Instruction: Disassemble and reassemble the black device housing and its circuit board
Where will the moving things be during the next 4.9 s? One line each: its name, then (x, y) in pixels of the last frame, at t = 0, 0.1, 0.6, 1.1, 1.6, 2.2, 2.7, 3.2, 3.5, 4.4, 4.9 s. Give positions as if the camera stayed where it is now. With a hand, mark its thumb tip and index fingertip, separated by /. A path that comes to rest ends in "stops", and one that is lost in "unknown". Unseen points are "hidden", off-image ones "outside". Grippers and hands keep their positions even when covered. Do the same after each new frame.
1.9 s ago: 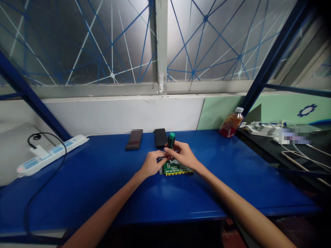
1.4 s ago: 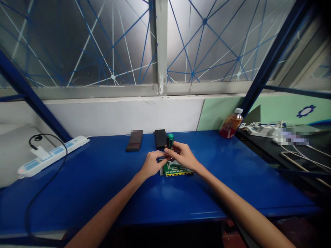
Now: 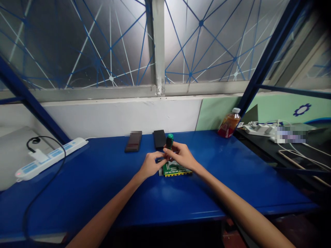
green and black screwdriver: (169, 143) (170, 142) (171, 143) (174, 141) (186, 133) (186, 143) (185, 146) (193, 158) stops
green circuit board with yellow ports: (177, 169) (177, 169) (177, 169) (177, 169) (177, 169) (178, 167) (178, 167) (170, 153) (165, 150) (168, 140) (168, 139)
left hand: (167, 159)/(169, 159) (167, 159)/(170, 160) (167, 160)/(170, 160) (166, 161)/(169, 158) (167, 152)/(169, 151) (177, 180)/(176, 162) (174, 178)/(175, 162) (167, 162)/(167, 149) (162, 157)/(163, 145) (159, 148)/(156, 135) (159, 146)/(155, 132)
right hand: (166, 150)/(165, 150) (166, 150)/(164, 149) (165, 150)/(165, 149) (168, 146)/(168, 147) (179, 135)/(179, 138) (186, 146)/(190, 147) (184, 149)/(189, 150) (183, 138)/(186, 142) (174, 155)/(173, 139) (178, 146)/(180, 132) (178, 145)/(180, 131)

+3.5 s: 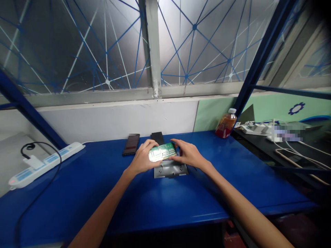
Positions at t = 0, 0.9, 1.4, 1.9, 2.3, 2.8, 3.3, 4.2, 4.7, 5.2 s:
green circuit board with yellow ports: (163, 152) (165, 142) (165, 141) (167, 145) (165, 144) (165, 147) stops
left hand: (160, 159)/(160, 148) (156, 151)/(153, 137) (156, 149)/(152, 135) (156, 149)/(155, 146) (154, 144)/(153, 158) (153, 142)/(148, 157) (153, 143)/(153, 161) (155, 143)/(156, 159) (154, 141)/(157, 150) (159, 151)/(160, 145)
right hand: (171, 157)/(170, 141) (176, 148)/(177, 134) (175, 148)/(177, 133) (176, 144)/(175, 137) (180, 139)/(178, 143) (178, 141)/(177, 146) (178, 140)/(179, 148) (178, 139)/(184, 149) (178, 139)/(181, 147) (176, 146)/(179, 145)

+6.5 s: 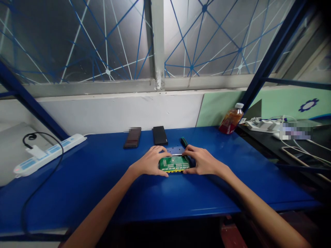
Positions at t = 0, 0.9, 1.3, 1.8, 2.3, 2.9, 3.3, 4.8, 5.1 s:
green and black screwdriver: (185, 143) (188, 147) (188, 145) (190, 133) (183, 135) stops
left hand: (169, 178)/(172, 158) (172, 176)/(173, 159) (172, 176)/(174, 159) (170, 174)/(171, 159) (163, 150)/(165, 144) (164, 150)/(169, 155) (165, 152)/(168, 156) (165, 152)/(167, 154) (166, 151)/(166, 154)
right hand: (185, 172)/(182, 156) (180, 138)/(186, 137) (182, 141)/(189, 143) (191, 125)/(193, 131) (185, 130)/(186, 132) stops

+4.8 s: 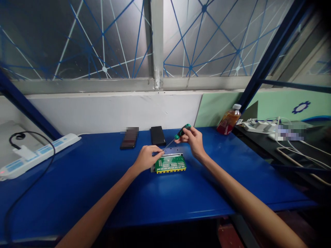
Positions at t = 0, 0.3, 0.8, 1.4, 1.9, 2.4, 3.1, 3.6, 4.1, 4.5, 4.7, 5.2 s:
green and black screwdriver: (180, 134) (180, 134) (182, 135) (175, 142) (173, 144) stops
left hand: (163, 152)/(164, 155) (164, 151)/(164, 154) (169, 155)/(172, 159) (172, 163)/(173, 161) (171, 164)/(174, 162) (173, 163)/(175, 164) (172, 162)/(171, 161) (172, 161)/(173, 162) (172, 161)/(172, 161) (173, 162)/(174, 163) stops
right hand: (184, 129)/(184, 131) (184, 130)/(183, 132) (181, 133)/(182, 132) (173, 147)/(173, 139) (171, 150)/(171, 142) (168, 152)/(170, 141) (168, 153)/(169, 139) stops

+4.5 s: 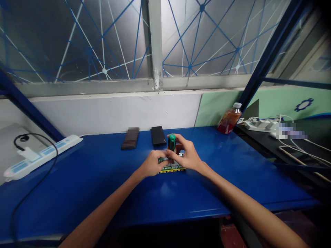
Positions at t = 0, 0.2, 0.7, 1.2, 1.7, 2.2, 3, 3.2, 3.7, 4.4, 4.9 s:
green and black screwdriver: (172, 143) (172, 144) (172, 144) (175, 146) (173, 145) (171, 145) (174, 146) (171, 144) (172, 145) (173, 144) (178, 139)
left hand: (173, 161)/(175, 162) (173, 162)/(174, 162) (174, 162)/(174, 164) (173, 162)/(173, 161) (172, 161)/(173, 164) (175, 162)/(174, 164) (174, 162)/(174, 164) (173, 161)/(175, 163) (173, 162)/(174, 164) (173, 162)/(175, 163) (161, 150)/(166, 147)
right hand: (170, 152)/(168, 138) (170, 152)/(168, 138) (169, 153)/(168, 139) (168, 153)/(167, 139) (168, 153)/(167, 139) (168, 153)/(167, 140) (167, 153)/(167, 140) (168, 153)/(167, 140) (168, 154)/(167, 141) (168, 152)/(167, 142) (173, 140)/(176, 142)

